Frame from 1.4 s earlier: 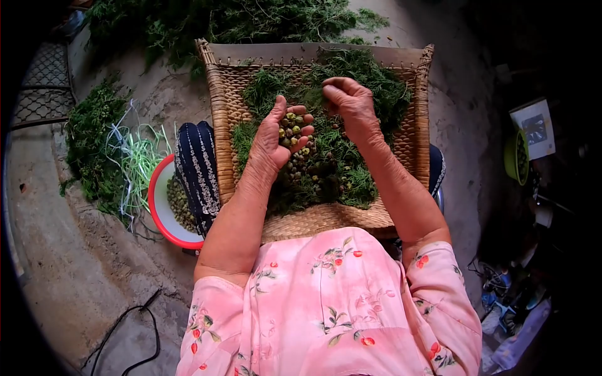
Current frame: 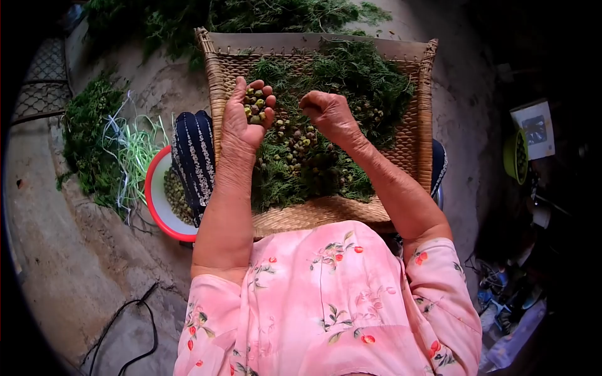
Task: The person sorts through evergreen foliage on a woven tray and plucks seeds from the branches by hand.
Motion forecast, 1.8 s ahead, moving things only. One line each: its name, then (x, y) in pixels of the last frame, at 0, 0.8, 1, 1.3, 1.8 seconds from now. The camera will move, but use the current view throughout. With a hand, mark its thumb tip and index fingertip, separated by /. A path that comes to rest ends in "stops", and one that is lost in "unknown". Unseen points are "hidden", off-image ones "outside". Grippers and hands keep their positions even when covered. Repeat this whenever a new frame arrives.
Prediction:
handful of green seed cones: (255, 105) (248, 100) (242, 98) (237, 96) (235, 96)
left hand: (240, 77)/(260, 83) (233, 71)/(250, 75) (226, 68)/(245, 70) (223, 68)/(240, 70) (223, 68)/(238, 70)
right hand: (305, 108)/(303, 104) (287, 114)/(285, 106) (280, 135)/(279, 118) (285, 131)/(278, 121) (285, 119)/(282, 110)

